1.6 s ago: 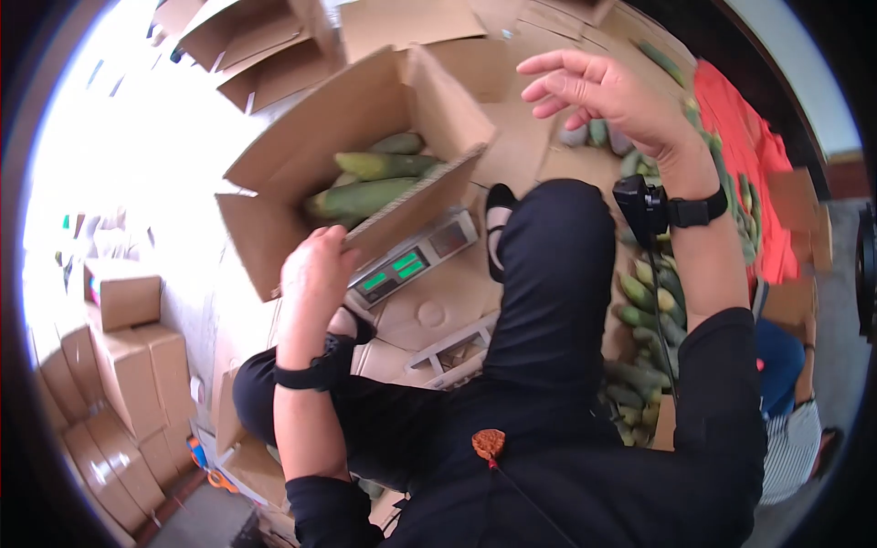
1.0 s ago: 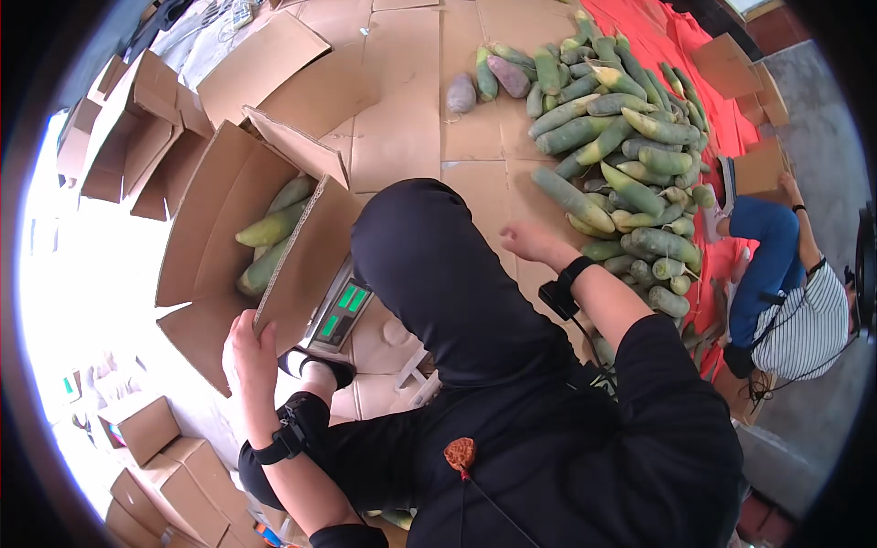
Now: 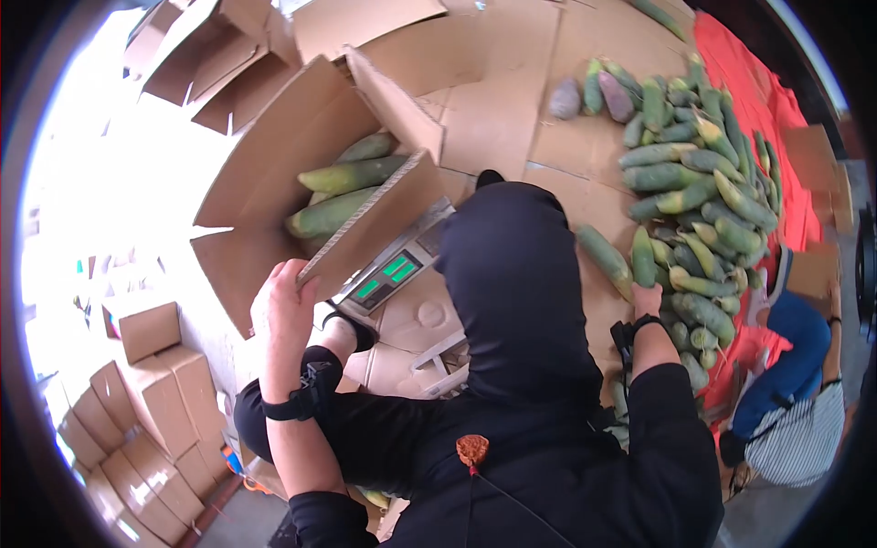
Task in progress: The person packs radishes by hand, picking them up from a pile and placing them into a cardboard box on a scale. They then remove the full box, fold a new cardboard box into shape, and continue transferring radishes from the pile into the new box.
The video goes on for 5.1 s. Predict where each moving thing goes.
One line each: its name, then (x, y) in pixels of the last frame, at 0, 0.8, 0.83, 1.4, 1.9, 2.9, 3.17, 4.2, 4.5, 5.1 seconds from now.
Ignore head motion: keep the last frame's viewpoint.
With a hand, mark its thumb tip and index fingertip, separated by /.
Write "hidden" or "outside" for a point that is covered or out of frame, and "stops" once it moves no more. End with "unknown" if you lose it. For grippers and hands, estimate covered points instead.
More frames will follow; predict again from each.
green radish with a thin root: (643, 256) (624, 188) (617, 175) (331, 128) (324, 174) (317, 251) stops
large gray-green radish with a yellow end: (604, 260) hidden hidden hidden hidden hidden hidden (577, 79) outside (329, 216)
left hand: (314, 281)/(304, 268) (297, 294)/(290, 283) (295, 295)/(288, 283) (291, 300)/(283, 284) (289, 302)/(282, 285) (301, 282)/(295, 262) (296, 286)/(290, 267) (299, 299)/(291, 280) (292, 298)/(285, 297) (295, 298)/(288, 295)
right hand: (633, 283)/(653, 283) (637, 217)/(630, 227) (636, 208)/(630, 218) (292, 163)/(292, 119) (304, 179)/(307, 155) (585, 241)/(595, 217) (581, 246)/(595, 230) (546, 85)/(564, 20) (118, 122)/(135, 18) (261, 231)/(252, 200)

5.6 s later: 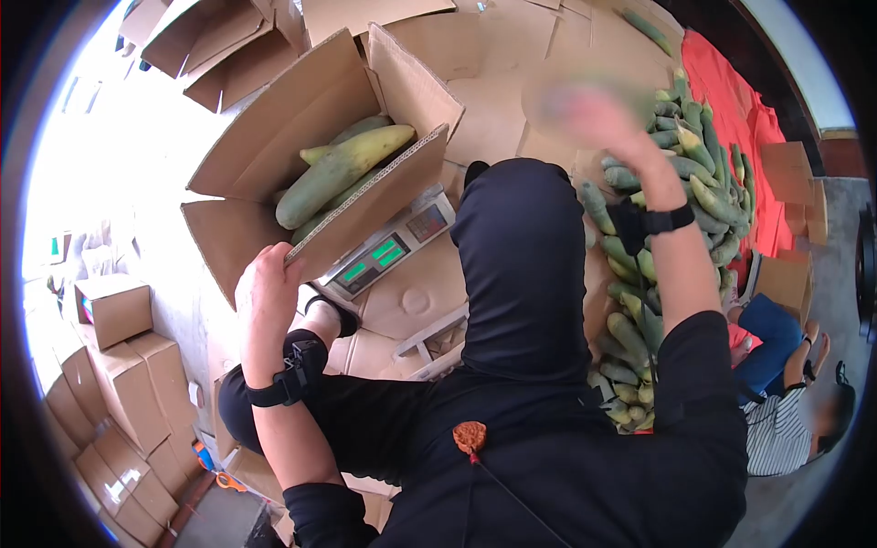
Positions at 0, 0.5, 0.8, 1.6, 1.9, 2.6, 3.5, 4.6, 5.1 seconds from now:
short gray-green radish: hidden hidden hidden hidden hidden (359, 49) (272, 212) stops
left hand: (298, 262)/(289, 260) (298, 260)/(289, 257) (296, 259)/(292, 257) (297, 261)/(289, 262) (295, 260)/(288, 259) (296, 264)/(288, 261) (296, 263)/(288, 258) (295, 262)/(286, 242) (295, 261)/(282, 239)
right hand: (568, 118)/(562, 106) (550, 226)/(555, 214) (521, 226)/(525, 213) (541, 229)/(542, 216) (565, 208)/(564, 196) (318, 25)/(330, 3) (544, 188)/(538, 180) (651, 274)/(649, 270) (658, 259)/(662, 267)

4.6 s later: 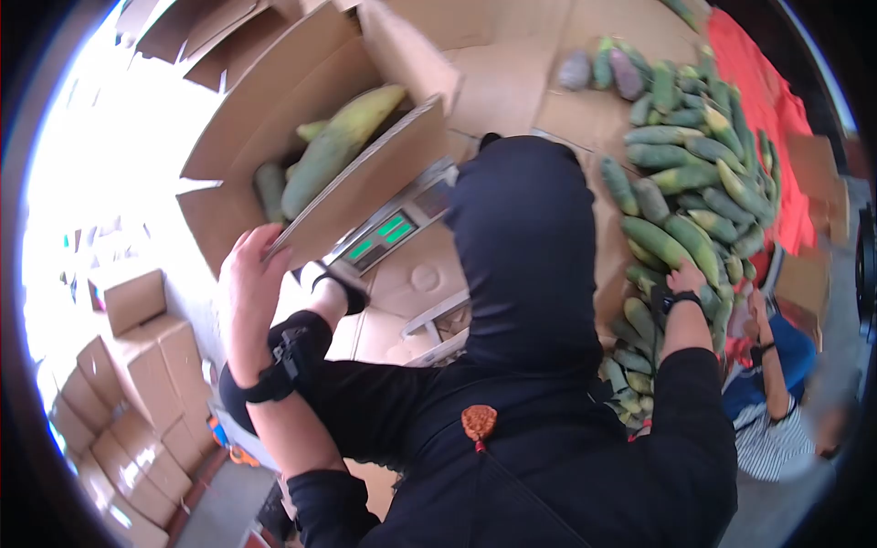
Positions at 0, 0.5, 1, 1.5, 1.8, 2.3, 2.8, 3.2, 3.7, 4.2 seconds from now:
long bright green radish: (658, 242) (651, 239) (648, 210) outside (283, 86) (288, 137) stops
left hand: (284, 252)/(276, 230) (285, 251)/(272, 228) (284, 259)/(273, 239) (287, 264)/(272, 240) (286, 271)/(274, 242) (297, 266)/(282, 233) (301, 262)/(284, 225) (310, 255)/(294, 215) (302, 232)/(297, 201) (292, 220)/(290, 198)
right hand: (672, 260)/(670, 255) (680, 246)/(684, 255) (655, 200)/(662, 201) outside (268, 28)/(285, 21) (282, 135)/(288, 117) (338, 161)/(346, 134) (351, 163)/(359, 136) (363, 166)/(365, 152) (354, 166)/(361, 140)

